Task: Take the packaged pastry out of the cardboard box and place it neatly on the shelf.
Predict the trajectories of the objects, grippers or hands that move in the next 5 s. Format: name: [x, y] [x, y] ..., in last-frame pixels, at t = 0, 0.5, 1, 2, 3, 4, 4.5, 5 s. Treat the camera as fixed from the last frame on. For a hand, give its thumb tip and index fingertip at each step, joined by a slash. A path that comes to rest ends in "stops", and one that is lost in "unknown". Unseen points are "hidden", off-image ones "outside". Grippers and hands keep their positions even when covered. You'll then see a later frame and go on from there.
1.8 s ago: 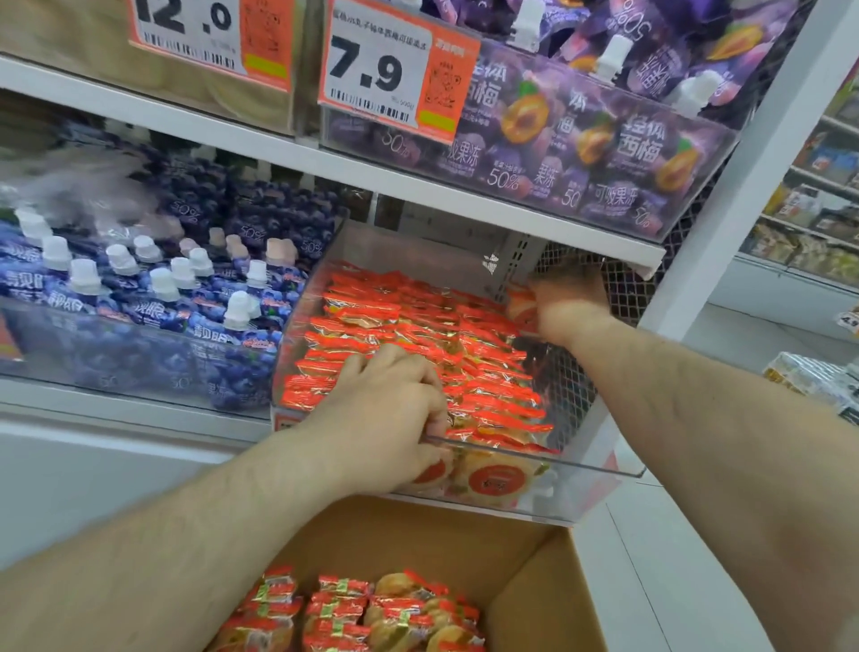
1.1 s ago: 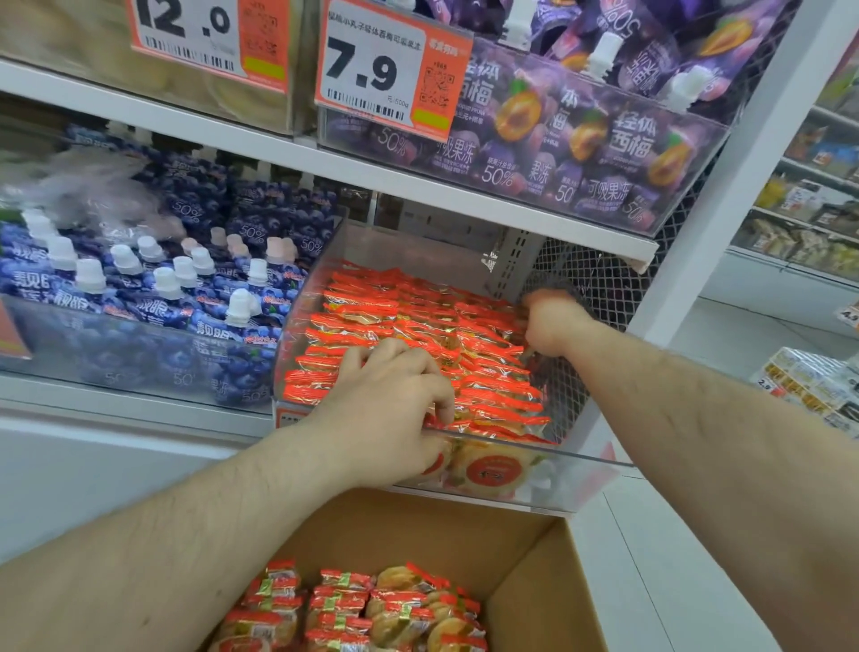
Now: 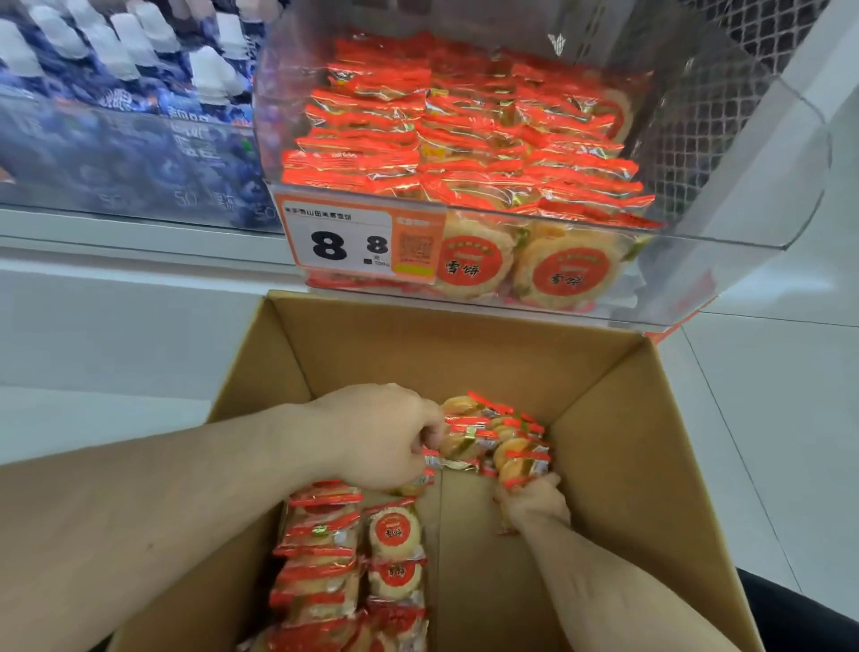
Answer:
red-wrapped rice cracker pack: [519, 465] [480, 472] [407, 436] [388, 391] [469, 344] [709, 138] [634, 50] [601, 93]
red-wrapped rice cracker pack: hidden hidden [517, 465] [563, 453] [522, 374] [701, 187] [632, 77] [600, 111]
left hand: [423, 454]/[438, 449] [430, 478]/[425, 418] [407, 453]/[406, 394] [374, 404]/[390, 326] [503, 272]/[509, 249] [494, 307]/[527, 158] [430, 314]/[470, 259] [435, 306]/[470, 265]
right hand: [488, 482]/[539, 487] [505, 487]/[468, 455] [493, 471]/[522, 483] [611, 476]/[538, 411] [555, 327]/[548, 337] [719, 220]/[734, 102] [673, 65]/[673, 46] [643, 104]/[636, 96]

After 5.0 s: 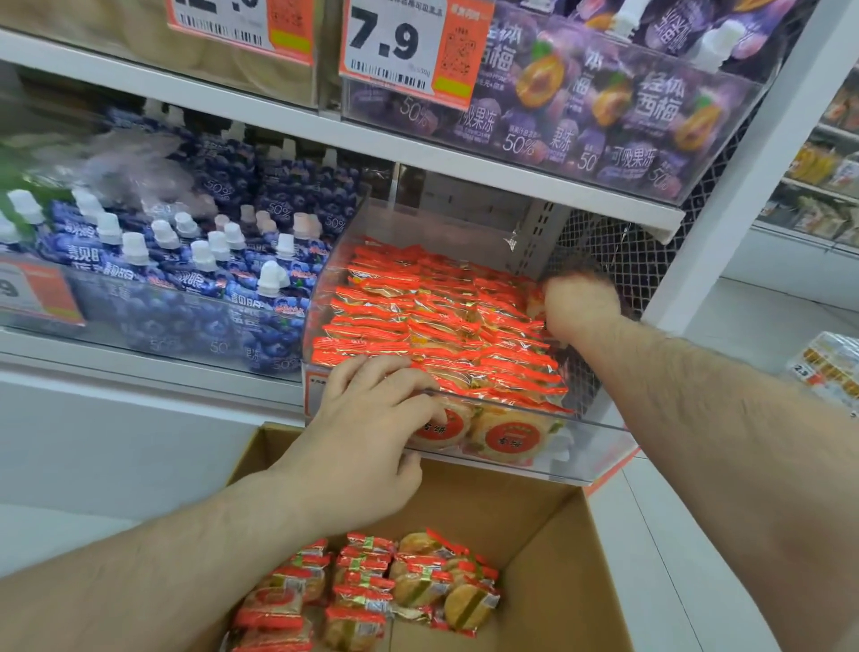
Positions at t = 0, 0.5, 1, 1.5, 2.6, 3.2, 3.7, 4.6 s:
red-wrapped rice cracker pack: [470, 605] [470, 605] [470, 605] [463, 600] [326, 554] [327, 550] [409, 523] [581, 292]
red-wrapped rice cracker pack: hidden hidden hidden hidden [354, 643] [416, 589] [450, 525] [579, 310]
left hand: [412, 459]/[440, 429] [407, 460]/[440, 432] [407, 549]/[439, 520] [366, 572]/[393, 551] [320, 576]/[341, 505] [301, 583]/[348, 494] [388, 581]/[422, 463] [424, 442]/[456, 349]
right hand: [563, 313]/[559, 306] [564, 325]/[552, 317] [482, 505]/[462, 513] [449, 574]/[489, 598] [365, 631]/outside [420, 613]/[423, 607] [436, 562]/[450, 561] [620, 327]/[613, 292]

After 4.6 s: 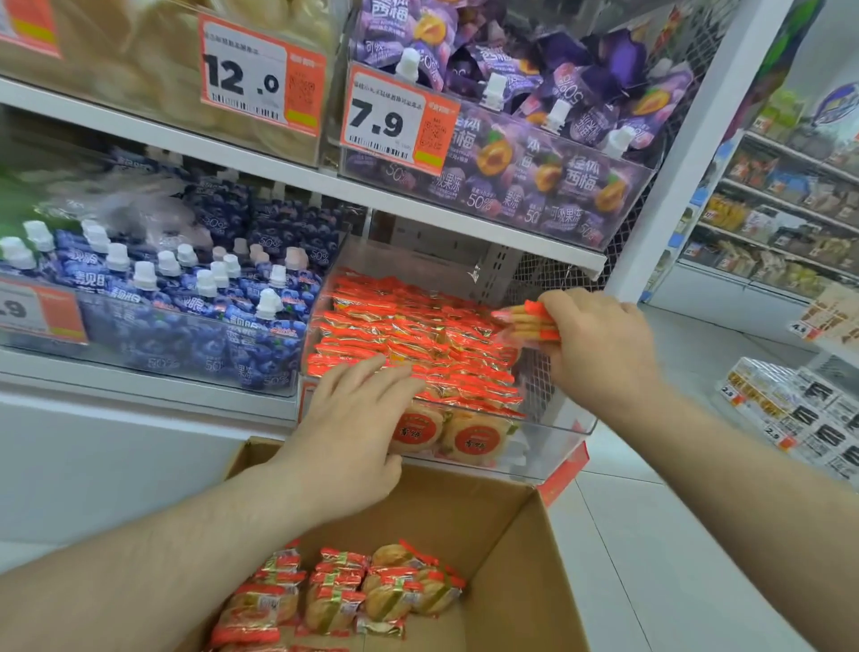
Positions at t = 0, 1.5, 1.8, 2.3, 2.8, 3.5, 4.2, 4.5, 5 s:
red-wrapped rice cracker pack: hidden hidden [389, 593] [380, 597] [335, 554] [340, 540] [363, 547] [377, 525] [426, 522]
red-wrapped rice cracker pack: hidden hidden hidden [434, 585] [434, 585] [425, 589] [452, 539] [463, 509] [419, 564]
left hand: [405, 440]/[431, 363] [404, 513]/[438, 474] [359, 551]/[383, 517] [331, 574]/[351, 544] [335, 571]/[348, 503] [326, 568]/[354, 520] [350, 550]/[389, 477] [364, 533]/[383, 445] [427, 535]/[432, 436]
right hand: [560, 346]/[553, 318] [479, 398]/[464, 396] [433, 563]/[423, 569] [390, 603]/[389, 607] [336, 608]/[332, 589] [414, 587]/[425, 598] [460, 582]/[491, 562] [462, 552]/[500, 539] [408, 561]/[442, 544]

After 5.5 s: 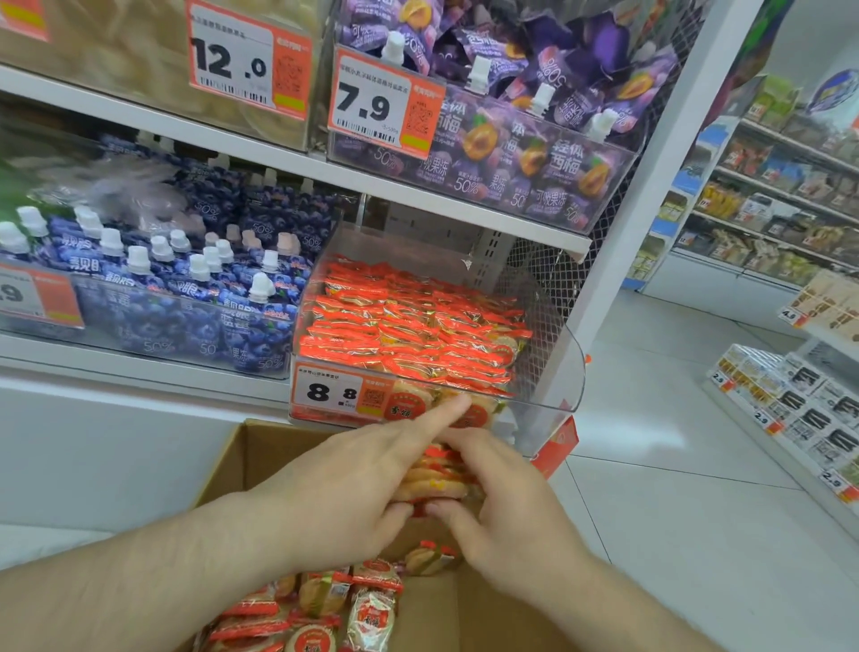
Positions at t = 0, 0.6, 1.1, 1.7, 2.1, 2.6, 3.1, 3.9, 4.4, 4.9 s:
red-wrapped rice cracker pack: [432, 470] [503, 322] [495, 332] [506, 343] hidden hidden hidden hidden hidden hidden
red-wrapped rice cracker pack: [432, 487] [507, 336] [499, 344] [510, 355] hidden hidden hidden hidden hidden hidden
red-wrapped rice cracker pack: hidden [323, 581] [323, 581] [323, 581] [323, 581] [335, 557] [337, 514] [313, 518] [355, 504] [407, 458]
red-wrapped rice cracker pack: [372, 620] [372, 620] [372, 620] [372, 620] [372, 620] [372, 620] [372, 620] [384, 612] [404, 521] [412, 478]
left hand: [422, 496]/[465, 387] [395, 440]/[428, 362] [378, 458]/[423, 387] [389, 441]/[431, 377] [346, 517]/[373, 467] [330, 549]/[352, 502] [347, 522]/[342, 450] [294, 543]/[330, 480] [341, 546]/[380, 452] [413, 498]/[435, 362]
right hand: [423, 507]/[423, 430] [526, 327]/[525, 309] [512, 344]/[504, 322] [521, 349]/[515, 341] [411, 512]/[404, 511] [384, 583]/[381, 581] [345, 552]/[329, 525] [375, 620]/[391, 620] [403, 547]/[397, 526] [415, 494]/[448, 398]

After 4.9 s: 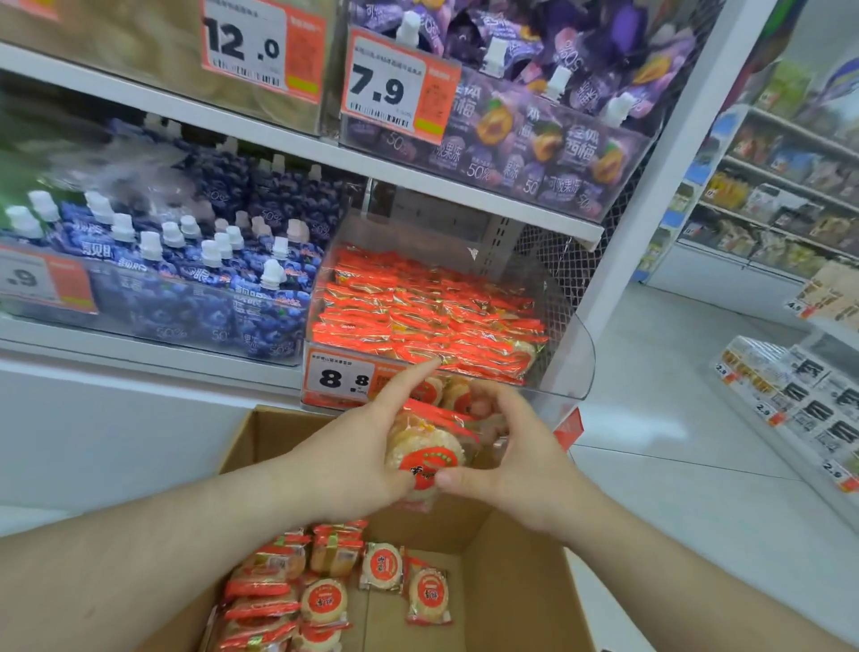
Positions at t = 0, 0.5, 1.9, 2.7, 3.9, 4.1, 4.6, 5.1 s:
red-wrapped rice cracker pack: [424, 441] [534, 316] hidden hidden hidden hidden hidden hidden
red-wrapped rice cracker pack: [428, 461] [535, 334] hidden hidden hidden hidden hidden hidden
red-wrapped rice cracker pack: [428, 593] [428, 593] [428, 593] [420, 600] [307, 516] [308, 515] [364, 488] [414, 461]
red-wrapped rice cracker pack: [323, 600] [323, 600] [323, 600] [323, 600] [322, 598] [337, 613] [437, 503] [423, 468]
left hand: [427, 481]/[450, 348] [427, 419]/[443, 312] [404, 480]/[442, 420] [338, 537]/[359, 492] [301, 505]/[334, 487] [295, 510]/[332, 485] [343, 494]/[389, 441] [418, 488]/[441, 397]
right hand: [430, 477]/[461, 384] [520, 354]/[533, 308] [478, 399]/[468, 396] [405, 615]/[428, 586] [324, 605]/[334, 603] [347, 623]/[352, 617] [446, 531]/[429, 519] [429, 501]/[442, 455]

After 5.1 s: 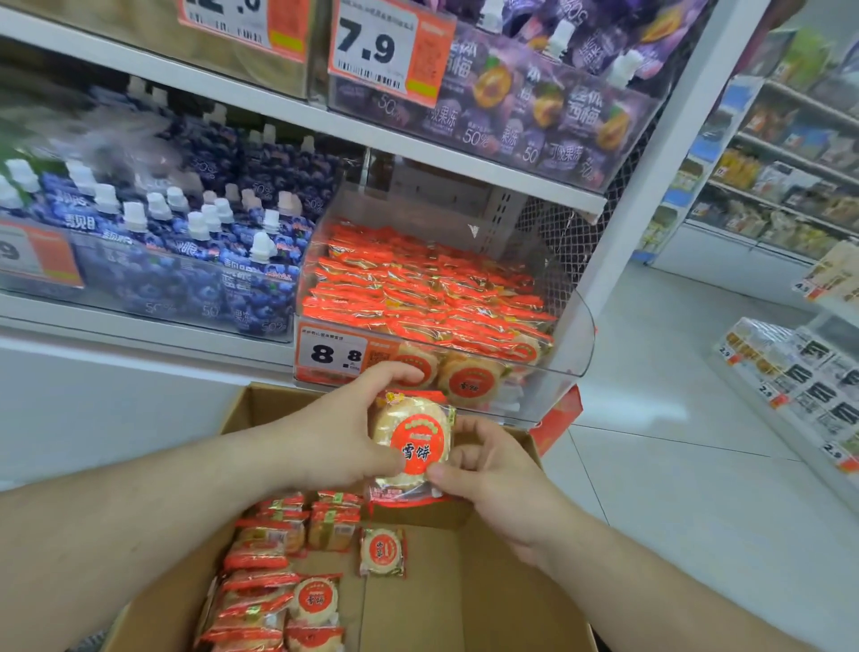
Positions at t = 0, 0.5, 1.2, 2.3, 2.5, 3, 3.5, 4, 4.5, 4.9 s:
red-wrapped rice cracker pack: [405, 437] [439, 439] [533, 326] [528, 366] stops
red-wrapped rice cracker pack: [415, 444] [439, 456] [533, 337] [524, 376] stops
red-wrapped rice cracker pack: [383, 551] [383, 551] [383, 551] [383, 551] [383, 551] [376, 549] [322, 509] [286, 491] [311, 482] [335, 442]
red-wrapped rice cracker pack: [314, 598] [314, 598] [314, 598] [314, 598] [314, 598] [314, 598] [314, 598] [317, 594] [364, 614] [420, 498]
left hand: [410, 464]/[434, 372] [420, 460]/[470, 351] [377, 408]/[421, 328] [366, 442]/[411, 379] [353, 479]/[383, 412] [334, 507]/[346, 459] [338, 500]/[319, 460] [308, 492]/[314, 456] [322, 471]/[333, 451] [332, 421]/[340, 433]
right hand: [422, 476]/[436, 432] [425, 477]/[433, 398] [556, 311]/[545, 304] [497, 342]/[495, 342] [417, 478]/[413, 477] [386, 571]/[387, 517] [315, 542]/[330, 476] [324, 592]/[339, 596] [363, 632]/[371, 623] [422, 527]/[437, 498]

